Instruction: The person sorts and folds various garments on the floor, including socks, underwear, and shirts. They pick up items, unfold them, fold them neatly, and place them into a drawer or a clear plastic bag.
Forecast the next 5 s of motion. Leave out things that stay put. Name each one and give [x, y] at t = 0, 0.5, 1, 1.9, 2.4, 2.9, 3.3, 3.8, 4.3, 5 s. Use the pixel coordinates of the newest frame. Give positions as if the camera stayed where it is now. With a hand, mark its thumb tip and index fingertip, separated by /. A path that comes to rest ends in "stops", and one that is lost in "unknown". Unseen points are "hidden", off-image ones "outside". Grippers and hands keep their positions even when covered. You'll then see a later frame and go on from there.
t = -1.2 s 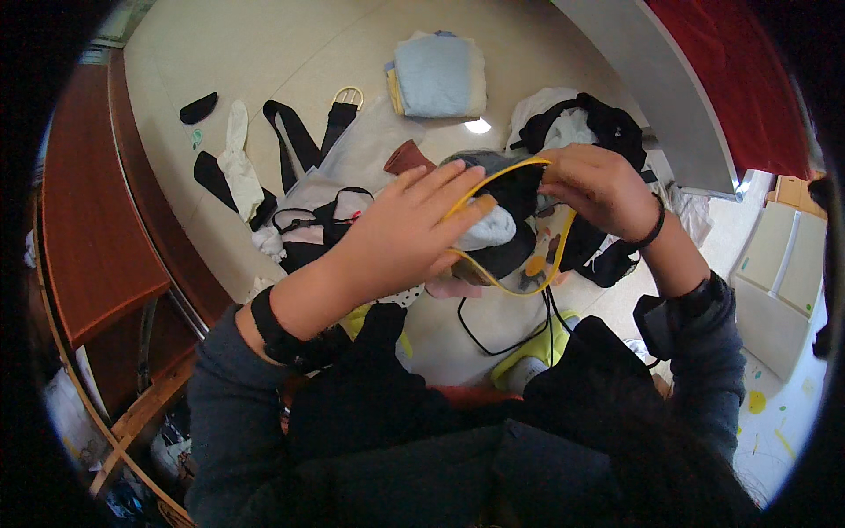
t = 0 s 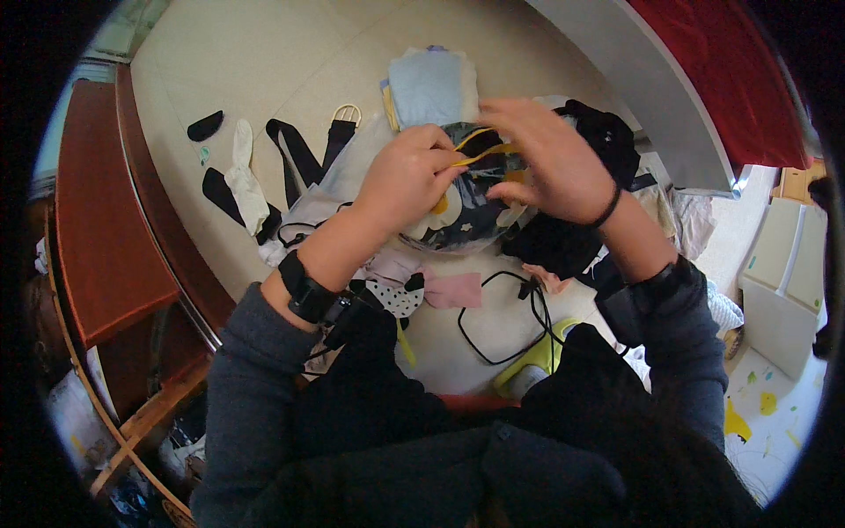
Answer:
clear plastic bag of socks with yellow zipper: [465, 191] [434, 193] [425, 201] [428, 209] [436, 214] [439, 216] [446, 218] [462, 217] [459, 215] hidden
left hand: [458, 170]/[455, 161] [381, 185]/[371, 162] [372, 192]/[363, 166] [352, 235]/[346, 217] [380, 241]/[374, 211] [414, 241]/[393, 234] [419, 257]/[410, 225] [449, 236]/[454, 168] [448, 227]/[460, 178] unknown
right hand: [500, 173]/[496, 125] [473, 163]/[462, 138] [405, 190]/[389, 171] [467, 211]/[454, 194] [473, 213]/[462, 193] [467, 222]/[463, 204] [493, 231]/[479, 193] [483, 222]/[465, 178] [502, 207]/[482, 180] unknown

